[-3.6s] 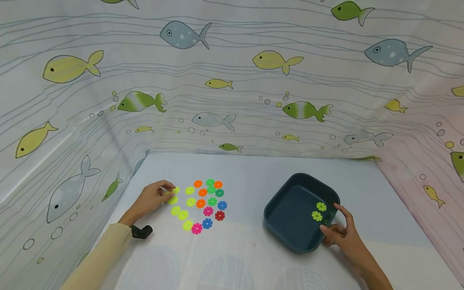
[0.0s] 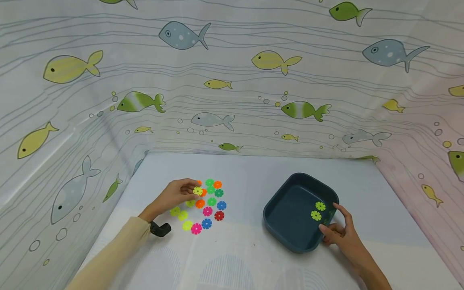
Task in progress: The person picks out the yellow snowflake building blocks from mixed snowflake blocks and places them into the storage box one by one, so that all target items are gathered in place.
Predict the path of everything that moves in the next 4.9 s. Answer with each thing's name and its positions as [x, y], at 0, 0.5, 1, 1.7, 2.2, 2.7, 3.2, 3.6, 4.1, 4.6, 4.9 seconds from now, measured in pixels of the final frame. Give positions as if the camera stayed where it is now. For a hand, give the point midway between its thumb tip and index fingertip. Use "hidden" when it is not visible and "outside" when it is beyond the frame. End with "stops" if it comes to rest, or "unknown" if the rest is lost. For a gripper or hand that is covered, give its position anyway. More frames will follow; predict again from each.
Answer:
yellow snowflake block: [198, 191] [210, 192] [221, 193] [233, 193] [239, 193] [248, 194] [257, 194] [264, 195] [279, 198] [292, 200] [300, 205]
left hand: [194, 193] [206, 193] [217, 195] [229, 196] [236, 196] [245, 196] [254, 196] [261, 197] [275, 200] [290, 202] [297, 207]

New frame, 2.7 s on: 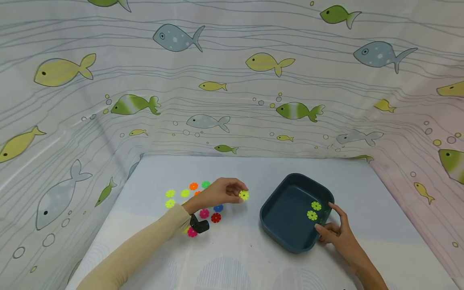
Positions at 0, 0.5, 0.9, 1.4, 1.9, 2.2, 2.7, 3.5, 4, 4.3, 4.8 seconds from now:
yellow snowflake block: [244, 195] [252, 195] [260, 196] [275, 198] [288, 200] [295, 205] [303, 206] [309, 218] [308, 220] stops
left hand: [241, 197] [250, 197] [257, 198] [271, 200] [286, 202] [293, 207] [302, 208] [307, 220] [306, 222] [306, 224] [306, 226]

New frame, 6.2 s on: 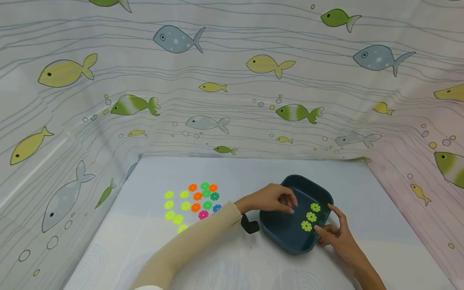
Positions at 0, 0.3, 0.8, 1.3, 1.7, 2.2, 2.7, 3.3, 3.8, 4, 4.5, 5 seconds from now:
left hand: [291, 210] [281, 209] [259, 205] [235, 199] [216, 198] [192, 195] [173, 193] [165, 193] [165, 194] [166, 194] [167, 192] [171, 191]

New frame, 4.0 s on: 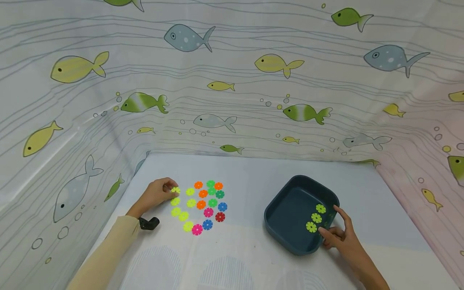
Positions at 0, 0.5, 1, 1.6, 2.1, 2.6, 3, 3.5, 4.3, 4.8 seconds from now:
yellow snowflake block: [175, 190] [177, 188] [182, 187] [193, 186] [204, 189] [214, 189] [222, 190] [232, 192] [252, 193] [264, 195]
left hand: [173, 191] [173, 189] [178, 188] [188, 187] [200, 190] [210, 190] [218, 193] [229, 193] [248, 195] [261, 198]

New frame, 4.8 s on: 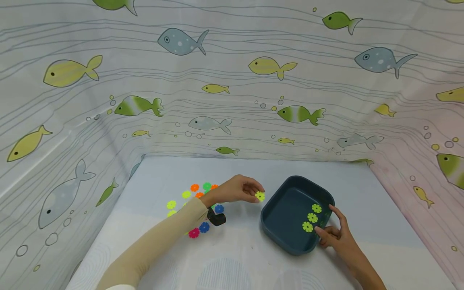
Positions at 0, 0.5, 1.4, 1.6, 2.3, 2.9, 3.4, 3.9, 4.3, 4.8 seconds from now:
yellow snowflake block: [260, 196] [272, 201] [298, 208] [302, 209] [306, 220] [305, 229] [303, 231] [304, 232] stops
left hand: [257, 199] [270, 202] [297, 210] [300, 211] [304, 222] [303, 231] [302, 234] [301, 233] [301, 233] [298, 224]

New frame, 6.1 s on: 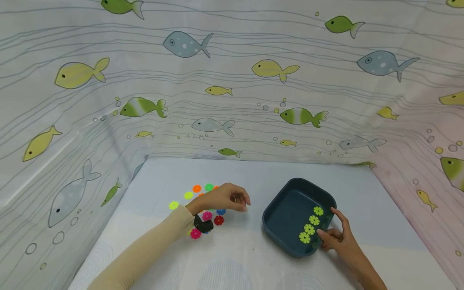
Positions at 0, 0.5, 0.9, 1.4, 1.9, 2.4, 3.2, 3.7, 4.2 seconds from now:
left hand: [244, 209] [222, 209] [208, 207] [191, 209] [181, 210] [174, 212] [171, 218] [170, 218] [175, 213]

